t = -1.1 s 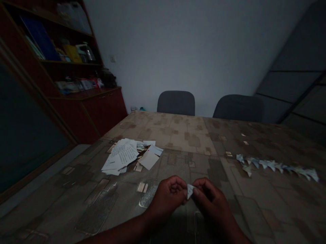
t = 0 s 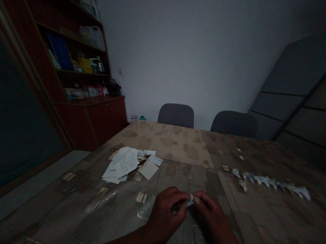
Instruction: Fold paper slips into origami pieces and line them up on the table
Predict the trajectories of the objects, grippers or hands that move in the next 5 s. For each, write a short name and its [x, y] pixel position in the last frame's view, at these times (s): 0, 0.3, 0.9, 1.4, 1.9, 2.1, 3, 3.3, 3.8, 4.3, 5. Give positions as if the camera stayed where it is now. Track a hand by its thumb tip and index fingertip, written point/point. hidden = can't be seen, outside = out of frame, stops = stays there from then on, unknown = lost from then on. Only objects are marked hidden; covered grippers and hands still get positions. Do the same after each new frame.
small white folded paper piece: [191, 200] [191, 196] [185, 189] [185, 192] [185, 190] [185, 192] [185, 193] [185, 193] [185, 196] stops
left hand: [184, 203]/[192, 203] [183, 198]/[192, 194] [181, 194]/[182, 190] [181, 198]/[181, 199] [184, 197]/[185, 194] [183, 195]/[184, 194] [183, 191]/[183, 195] [182, 190]/[181, 195] [183, 190]/[180, 195] stops
right hand: [192, 196]/[189, 203] [193, 190]/[188, 190] [189, 193]/[184, 186] [187, 194]/[184, 190] [188, 197]/[184, 188] [188, 198]/[183, 187] [189, 195]/[186, 187] [188, 197]/[184, 192] [189, 198]/[183, 194] stops

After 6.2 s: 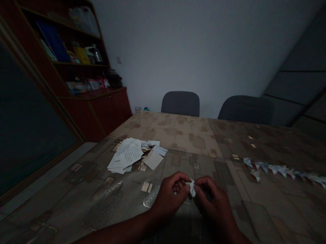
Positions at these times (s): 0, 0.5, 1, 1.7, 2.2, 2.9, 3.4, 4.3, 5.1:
small white folded paper piece: [192, 188] [193, 188] [189, 187] [188, 187] [191, 189] [194, 188] [196, 189] [196, 192] [194, 199]
left hand: [190, 187]/[191, 185] [192, 193]/[189, 187] [184, 193]/[187, 187] [185, 196]/[188, 181] [190, 197]/[192, 185] [197, 198]/[195, 184] [200, 200]/[196, 186] [197, 195]/[195, 188] [192, 195]/[194, 193]
right hand: [196, 187]/[194, 190] [197, 184]/[197, 189] [195, 190]/[191, 188] [195, 190]/[189, 191] [197, 190]/[190, 186] [199, 189]/[190, 184] [201, 191]/[191, 185] [198, 193]/[193, 191] [196, 192]/[193, 195]

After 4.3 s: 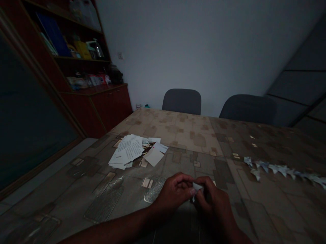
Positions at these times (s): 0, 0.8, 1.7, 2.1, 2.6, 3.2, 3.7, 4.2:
small white folded paper piece: [197, 189] [194, 195] [194, 199] stops
left hand: [198, 192]/[195, 185] [192, 192]/[194, 189] [194, 192]/[194, 191] [191, 191]/[193, 191] [191, 189]/[192, 188] [194, 193]/[193, 190] stops
right hand: [198, 190]/[193, 188] [196, 189]/[193, 192] [198, 189]/[195, 192] [198, 192]/[192, 193] [198, 191]/[193, 193] [199, 189]/[197, 193] [198, 190]/[195, 195] [197, 191]/[193, 195]

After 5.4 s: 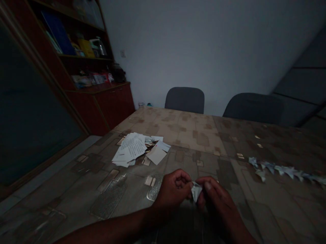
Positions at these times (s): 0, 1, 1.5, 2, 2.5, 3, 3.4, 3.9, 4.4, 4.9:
left hand: [194, 184]/[191, 184] [195, 184]/[190, 185] [198, 184]/[191, 185] [198, 184]/[191, 187] [196, 185]/[191, 188] [196, 184]/[190, 189] [195, 184]/[191, 189] [196, 186]/[192, 190] [199, 188]/[193, 188] [194, 182]/[191, 186]
right hand: [204, 182]/[196, 187] [199, 186]/[195, 187] [196, 187]/[197, 191] [195, 187]/[197, 191] [195, 188]/[197, 191] [198, 187]/[196, 190] [199, 185]/[196, 190] [195, 189]/[196, 192] stops

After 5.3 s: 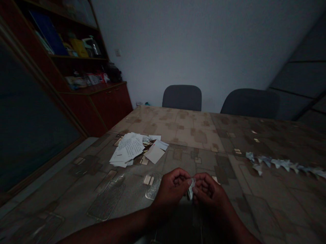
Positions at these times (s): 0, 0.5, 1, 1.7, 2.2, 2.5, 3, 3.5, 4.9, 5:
left hand: [193, 180]/[190, 183] [192, 182]/[190, 184] [194, 189]/[192, 182] [191, 183]/[191, 189] [191, 182]/[193, 189] [192, 181]/[192, 185] [195, 184]/[191, 185] [196, 187]/[190, 187] [196, 187]/[191, 190] [196, 187]/[192, 191]
right hand: [191, 187]/[193, 183] [192, 184]/[194, 189] [195, 181]/[196, 187] [194, 184]/[194, 190] [196, 184]/[195, 193] [195, 183]/[195, 191] [196, 183]/[195, 191] [195, 186]/[194, 191] [195, 185]/[197, 192] [195, 185]/[196, 193]

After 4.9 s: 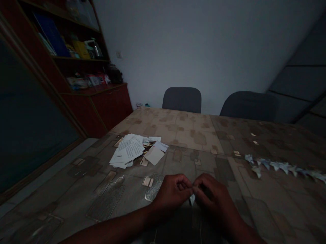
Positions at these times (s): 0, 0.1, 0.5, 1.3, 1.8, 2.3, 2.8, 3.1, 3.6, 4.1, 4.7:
small white folded paper piece: [192, 197] [192, 197] [192, 188] [192, 190] [192, 182] [192, 182] [192, 179] [191, 181] [192, 186] [190, 187] [192, 188]
left hand: [195, 189]/[191, 192] [196, 189]/[191, 193] [193, 182]/[189, 183] [193, 183]/[189, 185] [192, 186]/[189, 182] [193, 188]/[191, 180] [191, 182]/[188, 180] [191, 182]/[191, 183] [191, 180]/[186, 175] [194, 180]/[186, 177] [193, 184]/[188, 184]
right hand: [195, 187]/[196, 194] [195, 187]/[196, 195] [197, 184]/[196, 186] [194, 183]/[195, 189] [194, 182]/[195, 187] [195, 183]/[196, 189] [193, 182]/[196, 188] [195, 183]/[196, 188] [193, 183]/[195, 188] [191, 184]/[193, 190] [195, 180]/[196, 188]

